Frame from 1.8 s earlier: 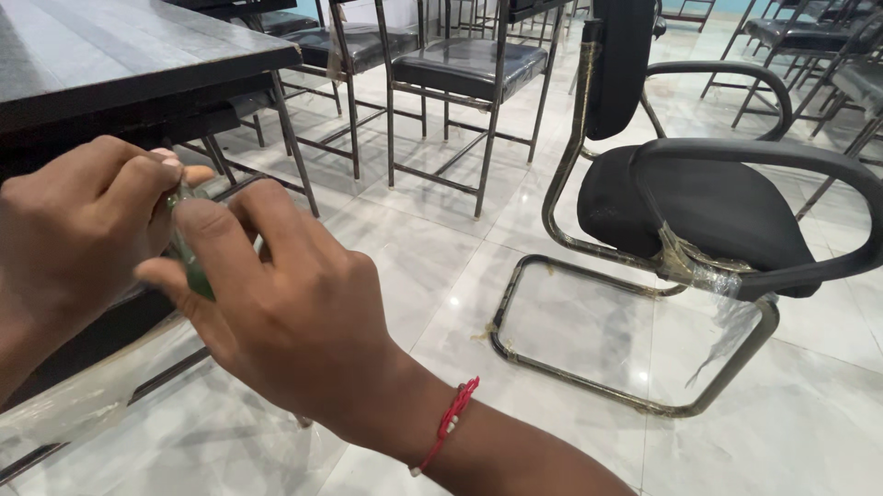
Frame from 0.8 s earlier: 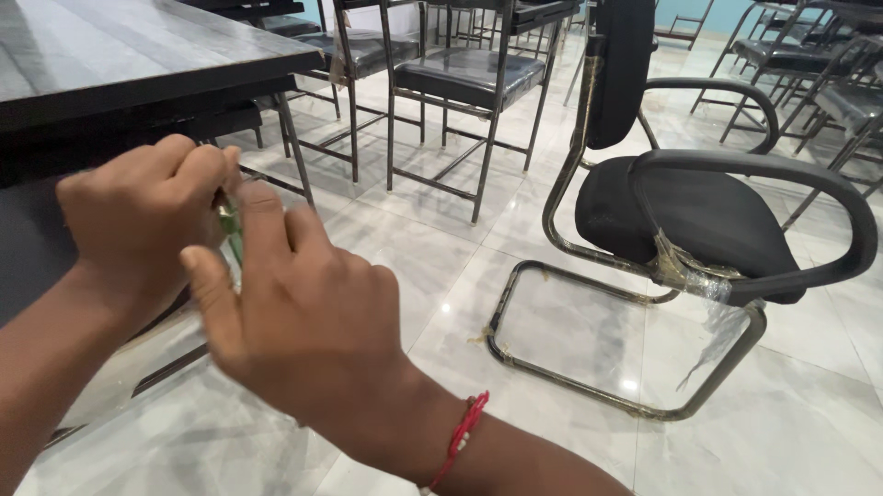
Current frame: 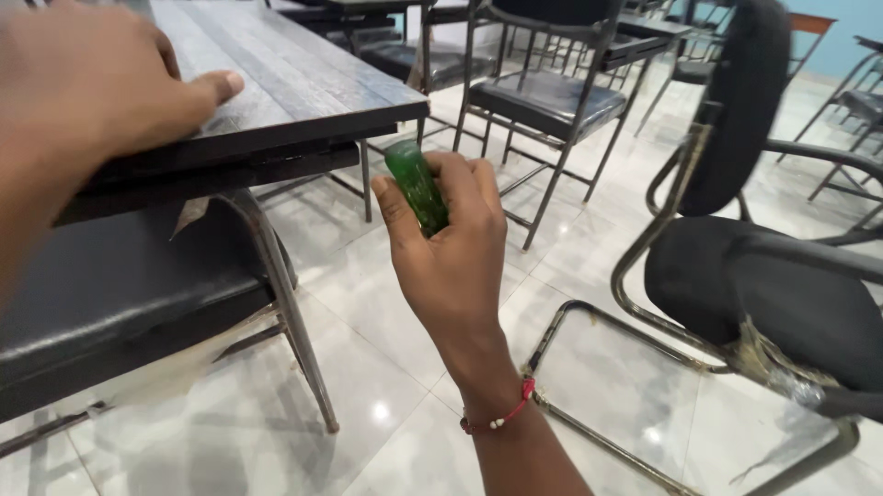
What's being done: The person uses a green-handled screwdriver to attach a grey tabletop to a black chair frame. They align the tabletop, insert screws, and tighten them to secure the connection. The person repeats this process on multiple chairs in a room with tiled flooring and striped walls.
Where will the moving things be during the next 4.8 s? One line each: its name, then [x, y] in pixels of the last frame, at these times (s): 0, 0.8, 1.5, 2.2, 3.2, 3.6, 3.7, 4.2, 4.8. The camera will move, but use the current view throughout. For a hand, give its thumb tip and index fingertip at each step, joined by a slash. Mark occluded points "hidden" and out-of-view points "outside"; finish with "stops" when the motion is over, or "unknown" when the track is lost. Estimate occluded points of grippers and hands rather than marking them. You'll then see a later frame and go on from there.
green-handled screwdriver: [419, 193] [373, 108] [342, 108] [404, 105] [305, 36] outside hidden hidden hidden
black chair with grey tabletop: [152, 248] [189, 44] [72, 12] [65, 100] outside outside outside hidden outside
left hand: [213, 93]/[148, 94] [264, 133]/[189, 180] [227, 121]/[127, 150] [218, 215]/[192, 327] outside unknown
right hand: [376, 178]/[406, 170] [366, 111]/[369, 87] [359, 99]/[352, 96] [377, 93]/[404, 127] [302, 35]/[289, 21] outside unknown

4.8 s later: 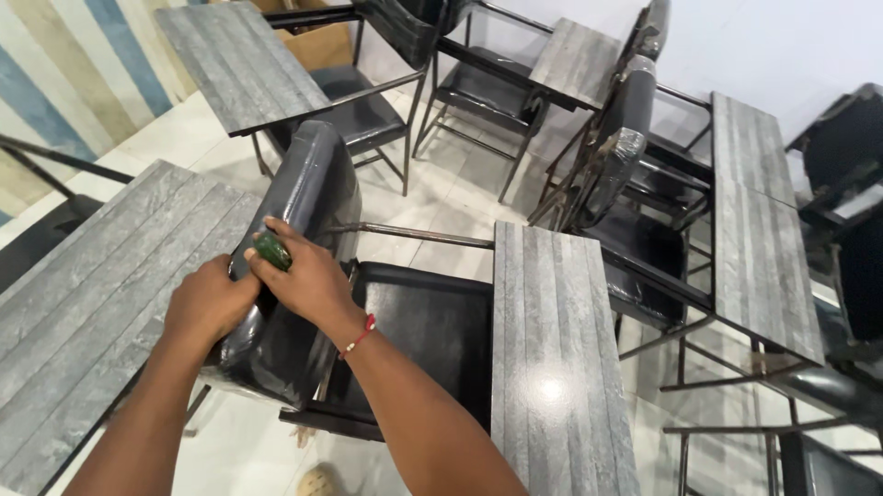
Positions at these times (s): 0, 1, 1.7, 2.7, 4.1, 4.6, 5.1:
green-handled screwdriver: [273, 252] [433, 381] [433, 390] [456, 377] [294, 209] [280, 184] outside
black chair with grey tabletop: [414, 331] [433, 290] [450, 305] [457, 314] [401, 351] [352, 302] [356, 311]
left hand: [256, 271]/[238, 274] [363, 245]/[321, 178] [367, 261]/[340, 175] [366, 267]/[355, 186] [99, 248]/[74, 194] outside outside
right hand: [248, 257]/[259, 239] [416, 374]/[435, 382] [416, 394]/[441, 387] [440, 379]/[456, 385] [269, 231]/[310, 215] [283, 202]/[300, 196] outside

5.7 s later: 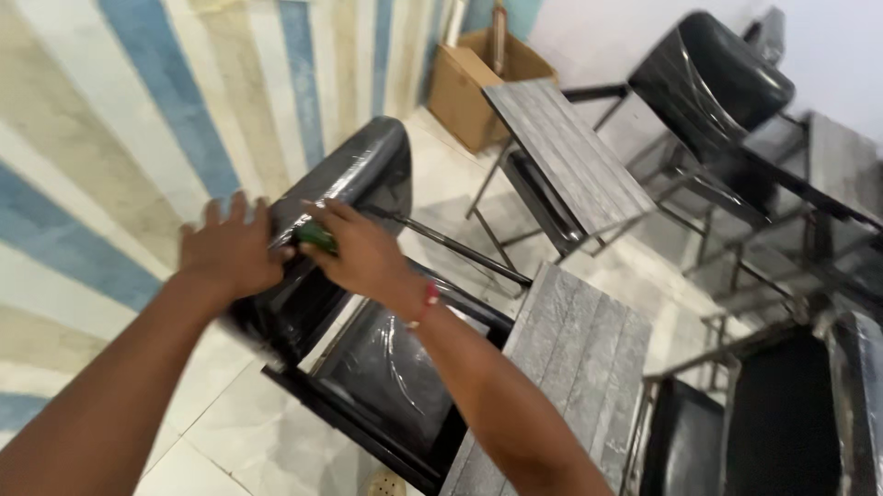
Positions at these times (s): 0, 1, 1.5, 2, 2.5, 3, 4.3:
green-handled screwdriver: [319, 238] [337, 230] [432, 436] [420, 438] [400, 438] [508, 494] [373, 269]
black chair with grey tabletop: [407, 358] [423, 320] [417, 337] [420, 345] [434, 348] [438, 362] [431, 365]
left hand: [290, 258]/[266, 202] [315, 269]/[296, 239] [339, 319]/[300, 235] [331, 305]/[305, 230] [338, 279]/[333, 199] [351, 277]/[332, 205] [350, 262]/[341, 215]
right hand: [308, 251]/[308, 207] [318, 232]/[347, 207] [413, 438]/[435, 426] [404, 446]/[428, 428] [379, 446]/[402, 439] outside/[517, 489] [359, 271]/[395, 241]

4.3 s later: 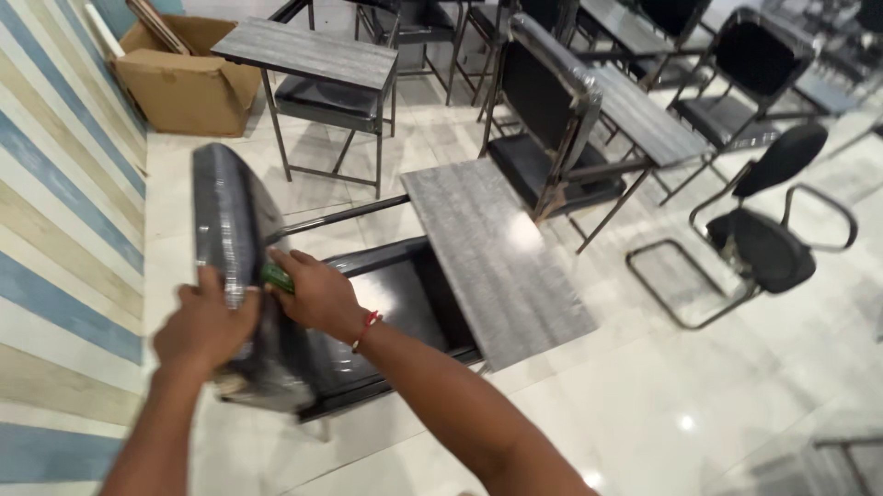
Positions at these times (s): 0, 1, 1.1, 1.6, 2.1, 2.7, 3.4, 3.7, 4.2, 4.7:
green-handled screwdriver: [279, 278] [282, 224] [280, 226] [300, 218] [343, 132] outside [373, 9] [418, 40] [444, 101] [438, 81]
black chair with grey tabletop: [379, 296] [346, 252] [347, 238] [347, 184] [377, 147] [415, 43] hidden hidden hidden hidden
black chair with grey tabletop: [328, 83] [328, 83] [328, 83] [328, 83] [328, 83] [328, 83] [328, 83] [328, 83] [380, 63] [374, 36]
left hand: [256, 291]/[209, 271] [264, 183]/[260, 177] [280, 180]/[279, 181] [297, 191]/[311, 202] [295, 108]/[307, 118] outside outside [379, 23]/[377, 22] [416, 82]/[406, 82] [422, 81]/[414, 74]
right hand: [271, 288]/[273, 246] [248, 223]/[296, 239] [243, 221]/[291, 237] [275, 229]/[311, 240] [324, 135]/[344, 143] outside [368, 12]/outside [409, 43]/[418, 46] [433, 96]/[446, 108] [426, 75]/[434, 95]

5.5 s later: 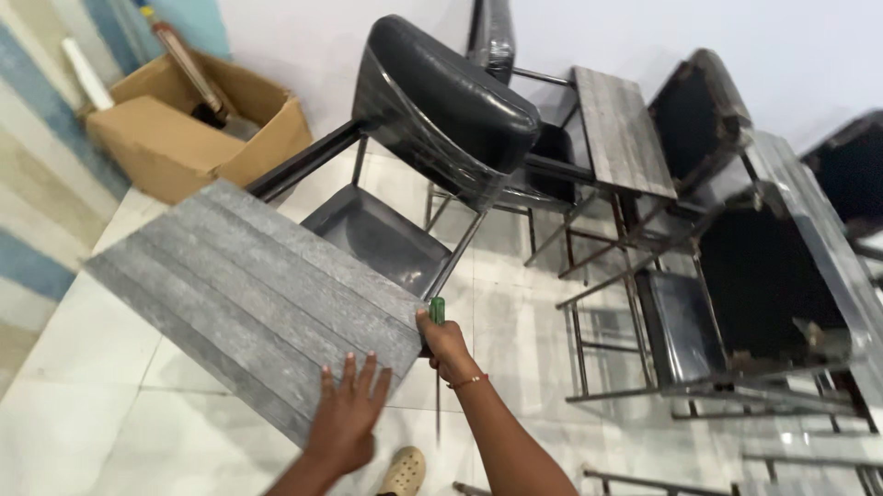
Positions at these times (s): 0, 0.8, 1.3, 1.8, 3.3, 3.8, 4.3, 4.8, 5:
green-handled screwdriver: [437, 316] [429, 258] [442, 243] [498, 109] [534, 241] [534, 272] [542, 325] [528, 351] [527, 357]
black chair with grey tabletop: [366, 234] [364, 240] [337, 238] [349, 262] [335, 301] [326, 314] [312, 323] [307, 324] [299, 315]
left hand: [359, 429]/[387, 368] [314, 393]/[304, 387] [252, 354]/[231, 339] [210, 415]/[184, 385] outside/[18, 232] unknown
right hand: [420, 310]/[421, 332] [407, 246]/[399, 239] [425, 223]/[418, 242] [483, 107]/[510, 94] [516, 238]/[556, 240] [511, 269]/[552, 270] [515, 321]/[547, 340] [503, 343]/[556, 355] [496, 348]/[541, 363]

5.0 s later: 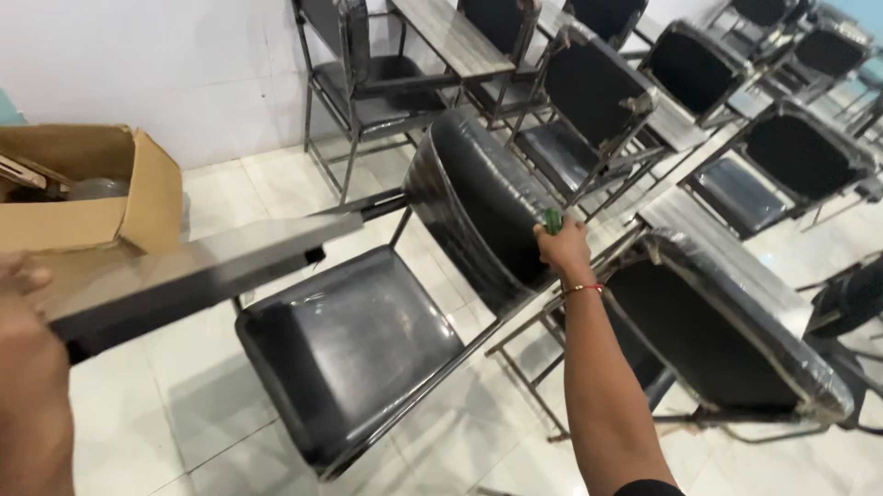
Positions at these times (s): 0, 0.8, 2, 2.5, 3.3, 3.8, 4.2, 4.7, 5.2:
green-handled screwdriver: [553, 222] [155, 300] [132, 293] [162, 295] [362, 409] outside outside outside outside
black chair with grey tabletop: [352, 324] [303, 317] [387, 354] [383, 341] [352, 348] [386, 403] [415, 407] [420, 384] [432, 388]
left hand: [10, 290]/[34, 281] [26, 148]/[66, 167] [73, 138]/[94, 164] [107, 143]/[131, 177] outside/[292, 438] outside outside outside outside/[431, 448]
right hand: [533, 229]/[561, 221] [113, 287]/[157, 212] [159, 314]/[125, 204] [189, 323]/[161, 210] [321, 388]/[311, 438] outside outside outside outside

